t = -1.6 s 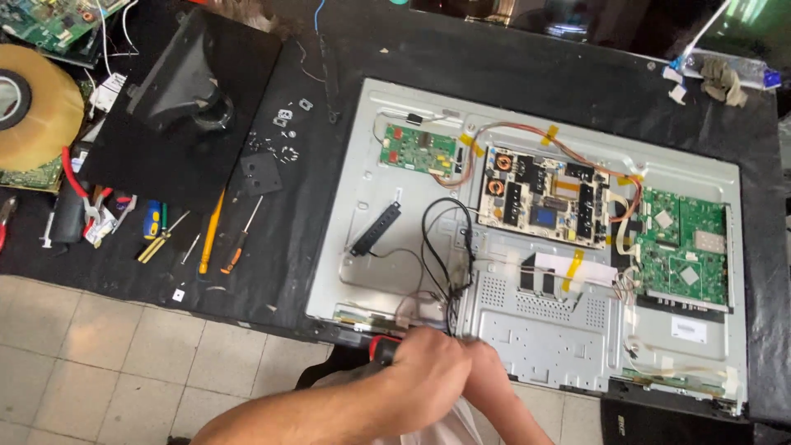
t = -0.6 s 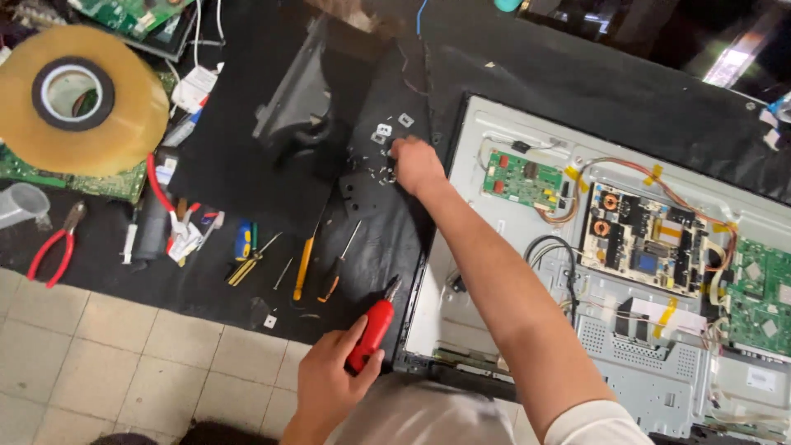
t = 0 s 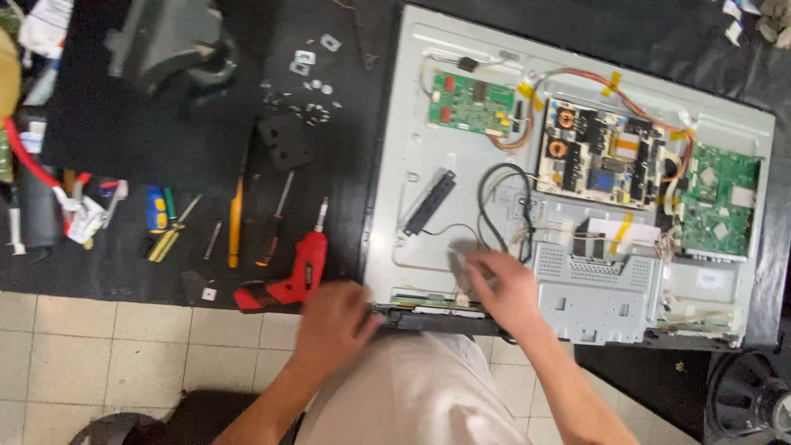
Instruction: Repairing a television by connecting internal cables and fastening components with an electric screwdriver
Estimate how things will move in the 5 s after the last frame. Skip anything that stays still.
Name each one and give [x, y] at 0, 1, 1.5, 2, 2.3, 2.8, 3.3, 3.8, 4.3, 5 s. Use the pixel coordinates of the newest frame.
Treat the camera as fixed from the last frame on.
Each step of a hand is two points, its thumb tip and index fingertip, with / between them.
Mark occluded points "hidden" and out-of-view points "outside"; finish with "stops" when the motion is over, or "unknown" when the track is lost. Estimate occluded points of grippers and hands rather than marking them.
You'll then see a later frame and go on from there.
red electric screwdriver: [300, 272] [300, 272] [300, 272] [300, 272] [300, 272] [300, 272] [300, 272] [311, 258] [394, 378] [423, 354]
black plastic strip with wire: [433, 323] [433, 323] [433, 323] [444, 321] [440, 320] [389, 164] outside hidden hidden hidden
left hand: [379, 317]/[369, 291] [503, 275]/[493, 279] [493, 276]/[489, 280] [450, 344]/[446, 322] [434, 335]/[436, 326] [383, 211]/[364, 190] outside [346, 273]/[309, 242] [416, 388]/[404, 368] [461, 374]/[426, 353]
right hand: [469, 266]/[468, 259] [506, 278]/[504, 274] [503, 275]/[501, 271] [518, 318]/[518, 305] [503, 342]/[505, 332] [564, 309]/[587, 271] [511, 364]/[524, 346] [489, 337]/[491, 322] [429, 336]/[406, 329] [419, 313]/[398, 310]

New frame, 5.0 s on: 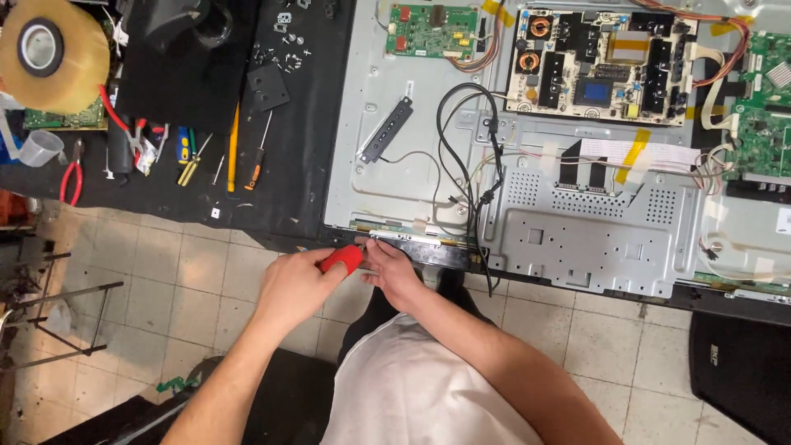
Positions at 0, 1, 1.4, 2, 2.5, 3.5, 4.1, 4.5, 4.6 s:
red electric screwdriver: [342, 261] [352, 239] [359, 230] [355, 230] [355, 232] [379, 242] [424, 246] stops
left hand: [350, 265]/[337, 254] [360, 256]/[342, 238] [359, 249]/[339, 236] [349, 241]/[333, 229] [348, 244]/[331, 230] [378, 258]/[361, 234] [417, 261]/[407, 236] stops
right hand: [368, 238]/[358, 240] [374, 253]/[380, 251] [382, 250]/[382, 245] [377, 241]/[383, 242] [377, 240]/[381, 241] [401, 255]/[404, 250] [435, 271]/[441, 267] [436, 253]/[439, 250] [436, 253]/[440, 250]

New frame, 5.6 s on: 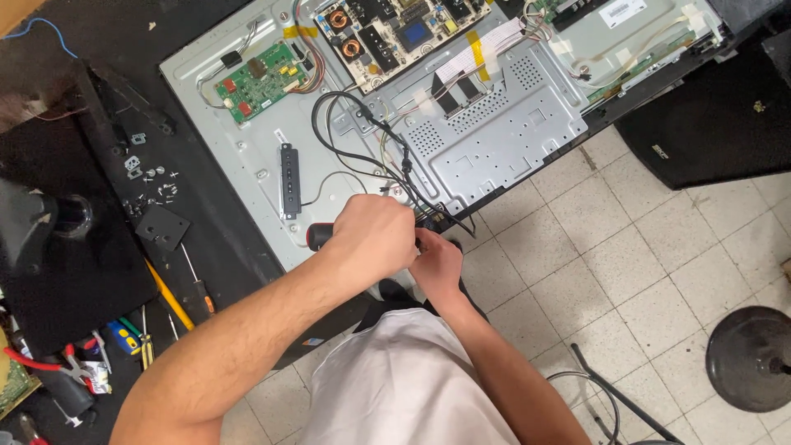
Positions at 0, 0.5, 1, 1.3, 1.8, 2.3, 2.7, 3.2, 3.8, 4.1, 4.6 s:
red electric screwdriver: [326, 236] [323, 237] [321, 237] [315, 241] [260, 280] [249, 293] [248, 302] [255, 297] [230, 305] [236, 313] [236, 313]
narrow metal bracket: [382, 240] [382, 240] [382, 240] [382, 240] [382, 240] [377, 254] [234, 177] [182, 149] [190, 164] stops
left hand: [399, 239]/[386, 246] [394, 238]/[384, 246] [389, 235]/[378, 249] [388, 238]/[373, 247] [249, 286]/[244, 271] [242, 297]/[221, 292] [248, 311]/[205, 305] [248, 309]/[210, 301] [246, 293]/[217, 293] [389, 241]/[406, 217] [462, 166]/[420, 175]
right hand: [407, 241]/[409, 236] [404, 242]/[409, 235] [408, 244]/[412, 237] [407, 243]/[408, 237] [410, 234]/[419, 233] [378, 252]/[377, 243] [234, 193]/[249, 191] [188, 172]/[191, 163] [274, 254]/[271, 252] [503, 144]/[518, 125] [559, 108]/[578, 82]

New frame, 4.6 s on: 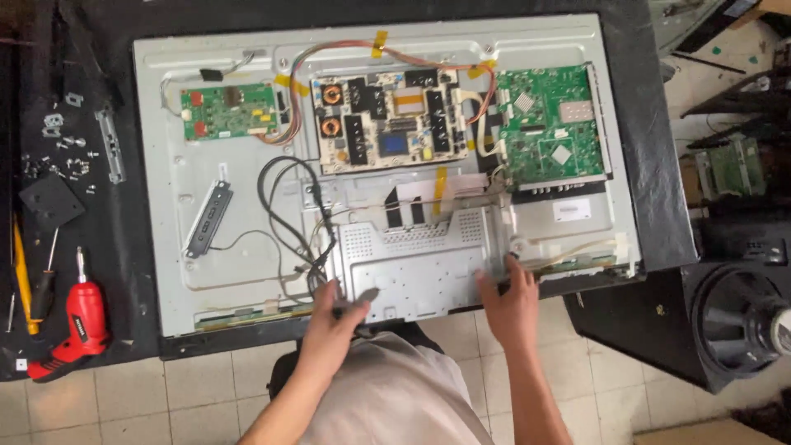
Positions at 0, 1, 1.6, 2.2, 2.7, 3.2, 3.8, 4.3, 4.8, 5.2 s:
red electric screwdriver: [82, 325] [82, 325] [82, 325] [82, 325] [82, 325] [96, 320] [94, 324] [79, 325] [87, 315] [111, 314]
perforated metal cover plate: [423, 262] [252, 177] outside hidden hidden hidden hidden hidden hidden hidden
black power cord: [299, 222] [299, 222] [299, 222] [299, 222] [299, 222] [316, 239] stops
left hand: [365, 301]/[334, 278] [70, 225]/[116, 215] outside unknown
right hand: [480, 276]/[508, 256] [402, 164]/[406, 134] [354, 190]/[355, 191] [413, 269]/[406, 266] [486, 311]/[473, 311] [374, 359]/[379, 333] [345, 339]/[366, 334] [357, 345]/[377, 338] [358, 340]/[371, 331] [359, 339]/[373, 329]

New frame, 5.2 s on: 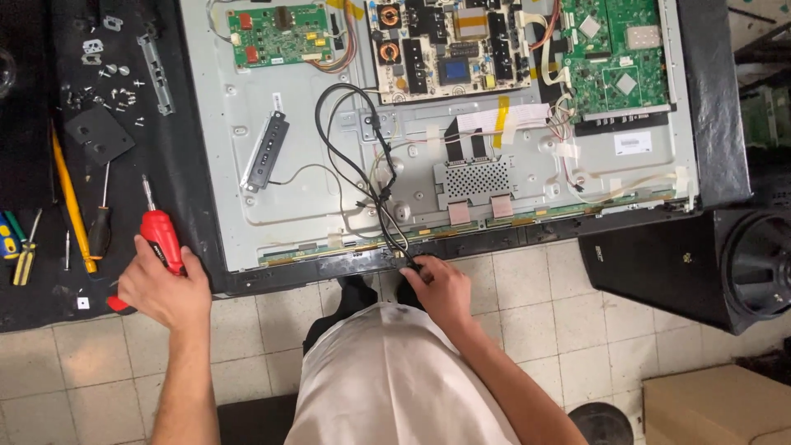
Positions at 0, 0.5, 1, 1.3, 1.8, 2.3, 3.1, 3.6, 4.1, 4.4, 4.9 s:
red electric screwdriver: [159, 242] [159, 242] [267, 277] [502, 291] [626, 239] [647, 224] [614, 190] [594, 192] [598, 201] [613, 201] [728, 209]
left hand: [183, 250]/[137, 238] [185, 251]/[136, 240] [260, 281]/[252, 254] [520, 311]/[501, 270] [660, 259]/[621, 229] [675, 238]/[638, 220] [663, 227]/[659, 229] [646, 230]/[644, 235] [649, 225]/[651, 235] [665, 223]/[661, 232] [738, 215]/[719, 212]
right hand: [403, 271]/[415, 262] [405, 274]/[415, 263] [461, 288]/[458, 288] [557, 267]/[531, 264] [585, 228]/[572, 226] [597, 227]/[585, 235] [593, 234]/[599, 239] [602, 230]/[602, 244] [597, 228]/[600, 238] [595, 235]/[600, 231] [639, 233]/[638, 228]

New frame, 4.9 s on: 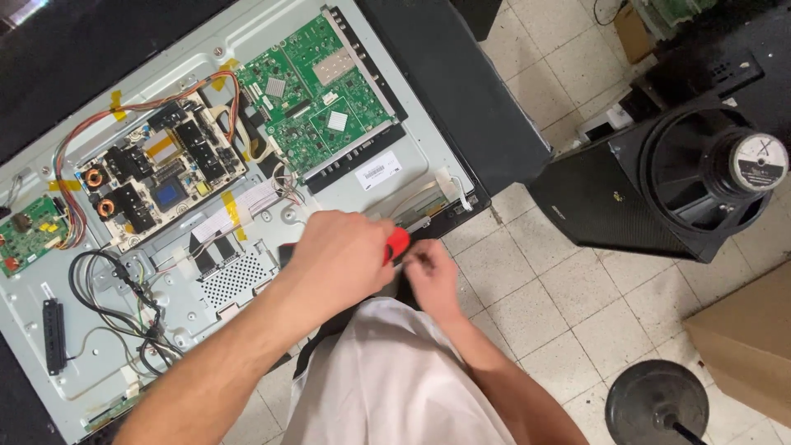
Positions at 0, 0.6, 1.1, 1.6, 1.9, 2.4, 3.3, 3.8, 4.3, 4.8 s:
red electric screwdriver: [392, 244] [425, 229] [433, 226] [350, 229] [360, 218] [357, 219] [360, 219] [351, 226] [289, 306] [144, 411]
narrow metal bracket: [417, 226] hidden hidden hidden hidden hidden hidden hidden [401, 237] hidden
left hand: [390, 253]/[369, 258] [413, 233]/[397, 243] [417, 226]/[406, 241] [426, 228]/[414, 242] [434, 232]/[423, 241] [428, 231]/[420, 240] [428, 223]/[422, 236] [426, 234]/[422, 237] [294, 327]/[293, 288] [155, 428]/[147, 390]
right hand: [410, 259]/[409, 254] [430, 239]/[445, 259] [433, 235]/[434, 234] [435, 233]/[435, 237] [434, 233]/[440, 250] [434, 230]/[442, 252] [430, 232]/[435, 233] [435, 232]/[438, 237] [423, 231]/[432, 232] [406, 236]/[410, 217]

